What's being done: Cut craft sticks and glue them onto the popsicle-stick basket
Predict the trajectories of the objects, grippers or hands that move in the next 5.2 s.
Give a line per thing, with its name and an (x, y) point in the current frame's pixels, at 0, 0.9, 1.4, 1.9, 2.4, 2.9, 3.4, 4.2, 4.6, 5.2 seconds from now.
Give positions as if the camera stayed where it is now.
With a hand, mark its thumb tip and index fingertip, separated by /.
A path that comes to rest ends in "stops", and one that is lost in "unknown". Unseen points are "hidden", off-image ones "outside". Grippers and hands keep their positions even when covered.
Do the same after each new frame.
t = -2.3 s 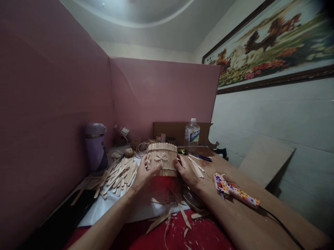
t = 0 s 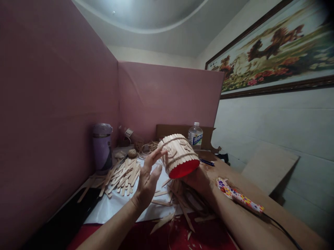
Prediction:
popsicle-stick basket with red lining: (178, 156) (174, 155) (169, 157) (163, 160) (157, 166) (159, 164) (159, 163) (165, 157) (165, 156) (173, 161)
left hand: (161, 165)/(161, 149) (161, 167)/(165, 156) (147, 173)/(154, 162) (128, 154)/(130, 148) (130, 160)/(133, 148) (151, 166)/(152, 154) (151, 176)/(152, 158) (153, 165)/(152, 143) (150, 162)/(153, 143) (164, 174)/(162, 148)
right hand: (190, 157)/(178, 155) (187, 155)/(173, 154) (181, 158)/(176, 152) (174, 165)/(175, 154) (172, 174)/(171, 157) (179, 173)/(170, 161) (176, 175)/(171, 158) (177, 168)/(179, 157) (178, 168)/(178, 156) (187, 156)/(182, 163)

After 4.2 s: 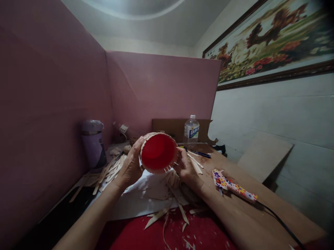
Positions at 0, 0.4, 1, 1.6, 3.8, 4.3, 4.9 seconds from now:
popsicle-stick basket with red lining: (159, 152) (158, 152) (167, 156) (158, 155) (145, 169) (146, 172) (145, 176)
left hand: (147, 161)/(144, 139) (144, 158)/(145, 139) (158, 170)/(155, 143) (154, 172)/(150, 142) (136, 157)/(137, 157) (140, 153)/(136, 160) (143, 153)/(142, 157)
right hand: (171, 163)/(174, 151) (172, 163)/(172, 151) (181, 151)/(177, 157) (180, 151)/(173, 155) (163, 180)/(163, 153) (161, 181)/(160, 154) (164, 178)/(161, 156)

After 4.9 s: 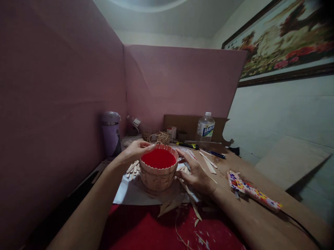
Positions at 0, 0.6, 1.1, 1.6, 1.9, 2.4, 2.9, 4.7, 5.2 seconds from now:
left hand: (157, 145)/(156, 149) (155, 152)/(152, 151) (152, 155)/(157, 152) (152, 155)/(155, 156) (152, 155)/(156, 156) (156, 153)/(157, 155) stops
right hand: (177, 171)/(174, 150) (183, 149)/(177, 148) (163, 161)/(165, 147) (162, 148)/(163, 148) (169, 133)/(172, 134) (167, 160)/(170, 145) (169, 142)/(168, 143) (231, 101)/(233, 101) (258, 113)/(275, 106)

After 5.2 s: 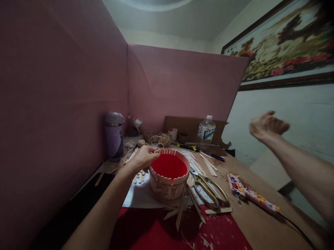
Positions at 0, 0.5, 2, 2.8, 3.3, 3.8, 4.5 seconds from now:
popsicle-stick basket with red lining: (169, 174) (170, 173) (173, 149) (175, 149) (174, 149) (174, 149) (170, 147)
left hand: (160, 155)/(160, 159) (168, 144)/(165, 144) (175, 152)/(175, 151) (170, 151)/(171, 152) (170, 149)/(169, 151) (170, 149)/(170, 151) (163, 144)/(163, 147)
right hand: (259, 119)/(275, 113) (243, 121)/(248, 119) (186, 158)/(182, 154) (189, 156)/(185, 156) (191, 154)/(187, 155) (192, 153)/(189, 159) (182, 169)/(179, 170)

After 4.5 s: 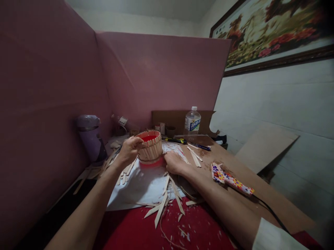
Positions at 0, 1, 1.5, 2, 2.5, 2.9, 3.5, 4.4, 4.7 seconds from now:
wooden craft stick piece: hidden (165, 156) (168, 162) hidden hidden hidden hidden hidden hidden
left hand: (143, 144)/(143, 146) (155, 149)/(156, 149) (166, 163)/(165, 167) (154, 179)/(147, 182) (170, 175)/(173, 174) (168, 180)/(169, 180) (163, 174)/(165, 177) (168, 168)/(168, 169) (170, 166)/(164, 171)
right hand: (166, 165)/(164, 166) (169, 159)/(171, 162) (173, 158)/(176, 163) (173, 169)/(170, 170) (184, 150)/(181, 151) (206, 139)/(201, 139) (187, 154)/(184, 156) (176, 164)/(178, 161) (179, 164)/(181, 162)

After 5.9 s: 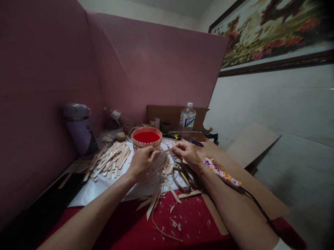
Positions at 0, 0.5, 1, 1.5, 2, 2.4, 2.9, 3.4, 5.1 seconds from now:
flat wooden craft stick: (165, 151) (166, 148) (178, 141) (179, 141) (173, 144) (172, 145) (170, 148) hidden (179, 140)
wooden craft stick: hidden hidden hidden (160, 164) (167, 157) (165, 158) (166, 159) (157, 170) (144, 176)
left hand: (159, 151)/(156, 157) (152, 144)/(149, 153) (148, 177)/(148, 179) (156, 178)/(155, 181) (169, 166)/(169, 172) (163, 159)/(162, 163) (167, 162)/(165, 167) (152, 169)/(148, 175) (145, 141)/(147, 141)
right hand: (172, 147)/(174, 152) (176, 145)/(178, 150) (181, 140)/(182, 145) (182, 140)/(183, 144) (173, 148)/(178, 153) (172, 148)/(176, 156) (170, 149)/(174, 155) (166, 160)/(172, 165) (181, 140)/(181, 146)

